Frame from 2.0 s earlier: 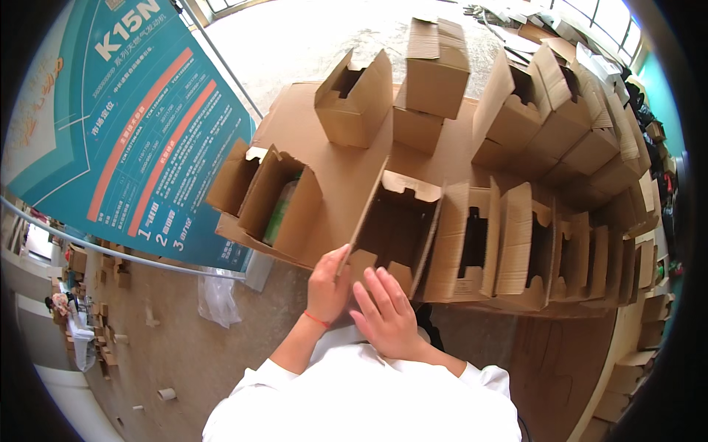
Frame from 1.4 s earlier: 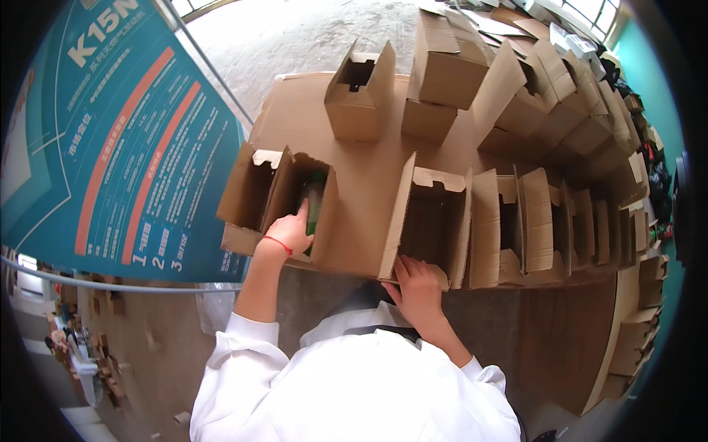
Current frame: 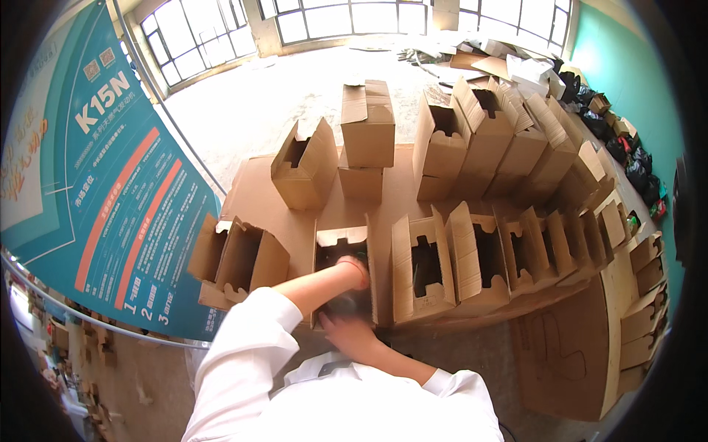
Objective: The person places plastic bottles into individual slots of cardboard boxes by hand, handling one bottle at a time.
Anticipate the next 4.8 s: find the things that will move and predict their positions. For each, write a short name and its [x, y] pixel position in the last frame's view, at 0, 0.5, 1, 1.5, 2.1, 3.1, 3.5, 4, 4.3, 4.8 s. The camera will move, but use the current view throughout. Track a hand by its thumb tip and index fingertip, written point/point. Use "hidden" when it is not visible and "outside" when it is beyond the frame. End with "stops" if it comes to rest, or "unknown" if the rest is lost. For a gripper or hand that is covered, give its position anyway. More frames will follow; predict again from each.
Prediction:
wide cardboard box: [343, 271] [349, 265] [347, 269] [366, 262] [379, 268] stops
narrow cardboard box: [252, 265] [252, 265] [252, 265] [252, 265] [252, 265] [258, 262] [254, 261] [254, 264] [254, 264] [278, 266]
clear bottle with green cap: hidden hidden hidden hidden [247, 267] [247, 267] [259, 265] [269, 263] [274, 262] [278, 271]
left hand: [355, 287]/[360, 274] [356, 260]/[356, 237] [333, 285]/[330, 262] [347, 276]/[341, 261] [233, 295]/[229, 283] [263, 286]/[261, 280] [277, 280]/[281, 265] [289, 276]/[274, 256] [288, 274]/[268, 254] [291, 277]/[274, 242]
right hand: [331, 337]/[327, 319] [346, 329]/[337, 311] [342, 331]/[337, 299] [351, 321]/[348, 291] [266, 307]/[264, 274] [269, 289]/[280, 262] [266, 291]/[276, 265] [263, 293]/[273, 265] [267, 297]/[277, 268] [294, 294]/[305, 270]

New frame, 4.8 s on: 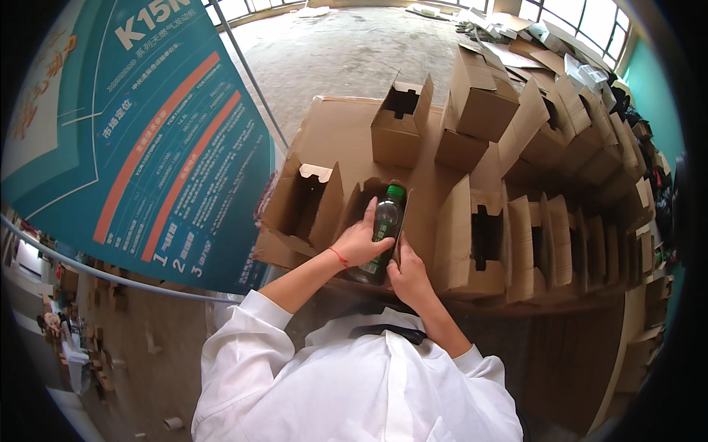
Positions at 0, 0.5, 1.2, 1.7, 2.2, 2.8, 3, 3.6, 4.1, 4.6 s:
narrow cardboard box: [373, 227] [394, 233] [423, 224] [422, 229] [419, 235] [417, 232] [419, 230] [417, 237] [418, 240] [413, 224]
clear bottle with green cap: [383, 234] [395, 244] [423, 223] [414, 237] stops
left hand: [390, 242]/[369, 198] [407, 231]/[395, 210] [418, 247]/[415, 204] [422, 212]/[429, 201] [435, 197]/[433, 181] [401, 206]/[402, 169] [423, 231]/[417, 198] [433, 210]/[429, 186] [442, 210]/[429, 193] [417, 249]/[402, 213]
right hand: [392, 262]/[402, 235] [413, 266]/[421, 236] [433, 266]/[431, 247] [434, 271]/[435, 253] [410, 272]/[433, 230] [416, 267]/[423, 241] [411, 269]/[421, 237] [408, 273]/[422, 248] [414, 271]/[440, 245] [412, 270]/[423, 238]

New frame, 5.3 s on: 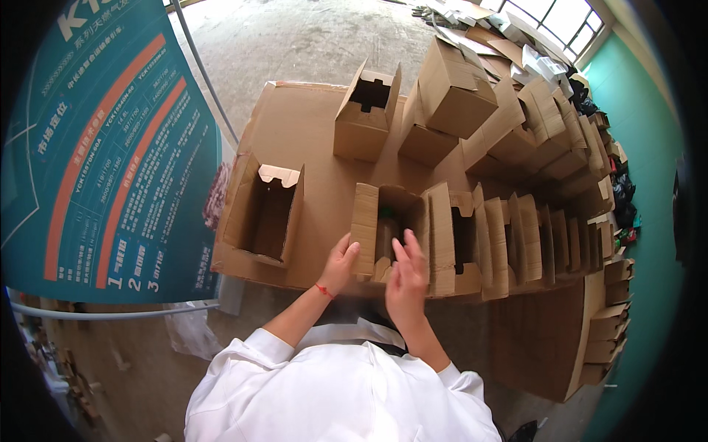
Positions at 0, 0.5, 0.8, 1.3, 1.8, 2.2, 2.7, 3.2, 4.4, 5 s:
narrow cardboard box: [389, 234] [389, 230] [394, 233] [395, 235] [350, 233] [350, 233] [350, 233] [350, 233] [350, 233] [350, 224]
narrow cardboard box: [265, 213] [265, 213] [265, 213] [265, 213] [265, 213] [288, 212] [290, 217] [285, 212] [232, 217] [231, 220]
clear bottle with green cap: [386, 232] [379, 224] [383, 221] [393, 239] [393, 247] [288, 228] [292, 227] hidden hidden hidden
left hand: [356, 248]/[357, 230] [370, 251]/[358, 221] [370, 248]/[361, 219] [374, 251]/[363, 223] [246, 228]/[234, 194] [259, 239]/[256, 209] [263, 244]/[260, 215] [274, 259]/[261, 213] [244, 247]/[228, 218] [245, 245]/[235, 217]
right hand: [400, 263]/[400, 235] [359, 247]/[384, 227] [370, 232]/[374, 234] [391, 244]/[401, 223] [398, 276]/[416, 237] [285, 226]/[302, 207] [283, 258]/[281, 235] [287, 239]/[300, 194] [244, 249]/[259, 220] [339, 247]/[344, 237]

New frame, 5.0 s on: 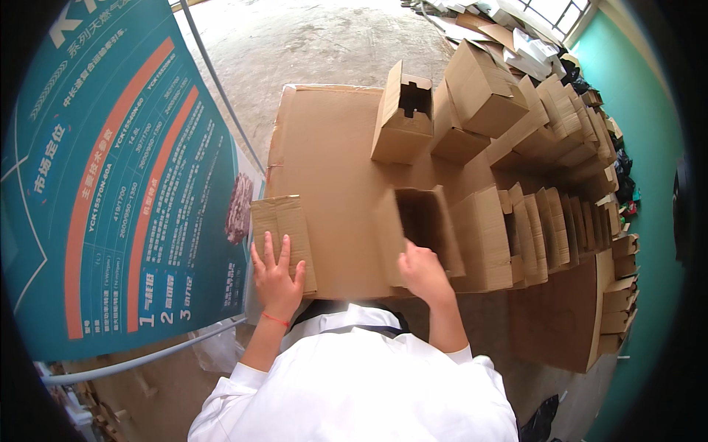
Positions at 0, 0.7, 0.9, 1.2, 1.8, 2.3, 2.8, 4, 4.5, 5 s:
narrow cardboard box: [420, 235] [334, 243] [334, 243] [334, 243] [334, 243] [334, 243] [331, 235] [336, 231] [341, 231] [332, 229]
clear bottle with green cap: hidden hidden hidden hidden [493, 232] [513, 229] [323, 234] hidden [327, 238] [327, 238]
left hand: [300, 265]/[287, 238] [310, 262]/[300, 245] [310, 262]/[307, 249] [307, 260]/[306, 257] [307, 258]/[306, 258] [310, 259]/[312, 253] [311, 259]/[313, 251] [347, 281]/[338, 242] [333, 281]/[317, 245] [351, 279]/[353, 249]
right hand: [402, 257]/[402, 244] [457, 228]/[451, 217] [504, 237]/[501, 236] [480, 231]/[477, 236] [485, 243]/[497, 226] [531, 259]/[563, 228] [342, 260]/[326, 237] [352, 205]/[338, 176] [347, 225]/[343, 225] [355, 218]/[356, 186]

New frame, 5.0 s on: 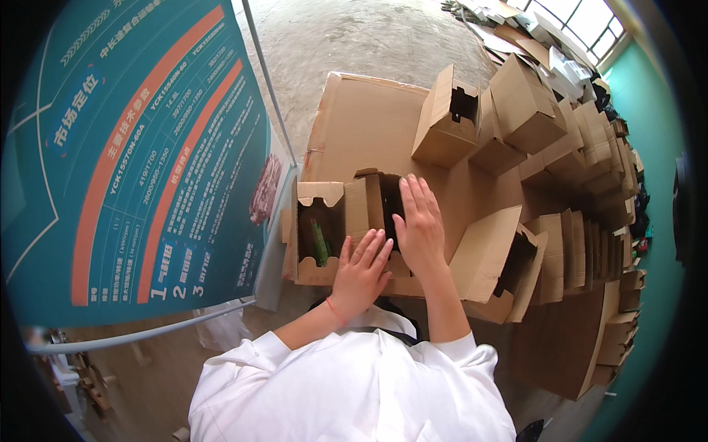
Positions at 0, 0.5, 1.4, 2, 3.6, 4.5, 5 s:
clear bottle with green cap: hidden hidden hidden hidden hidden [565, 260] [492, 246]
left hand: [384, 274]/[391, 244] [384, 273]/[386, 232] [323, 267]/[299, 229] [308, 250]/[295, 217] [392, 253]/[385, 225] [424, 263]/[414, 216] [403, 262]/[418, 228]
right hand: [398, 213]/[404, 181] [381, 203]/[377, 196] [387, 234]/[401, 214] [518, 267]/[542, 254] [534, 267]/[527, 271] [569, 265]/[581, 251] [507, 245]/[522, 223]

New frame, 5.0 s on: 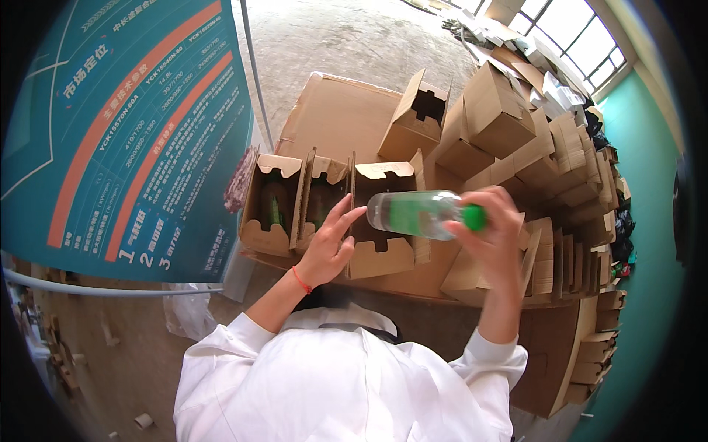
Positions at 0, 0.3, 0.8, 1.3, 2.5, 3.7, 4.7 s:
wide cardboard box: [384, 219] [384, 219] [384, 219] [384, 215] [385, 213] [367, 210] [367, 210]
open cardboard box: [487, 271] [487, 271] [487, 271] [487, 271] [479, 236] [445, 228] [442, 219]
clear bottle with green cap: [423, 214] [379, 212] [377, 212] hidden hidden hidden hidden
left hand: [349, 241]/[365, 209] [351, 242]/[366, 210] [356, 241]/[365, 206] [385, 280]/[381, 229] [397, 291]/[396, 238] [383, 225]/[393, 215] [392, 230]/[402, 219]
right hand: [450, 226]/[466, 205] [384, 229]/[379, 215] [383, 241]/[379, 228] [399, 238]/[406, 216] [457, 246]/[459, 250] [462, 296]/[467, 281] [514, 267]/[509, 270]

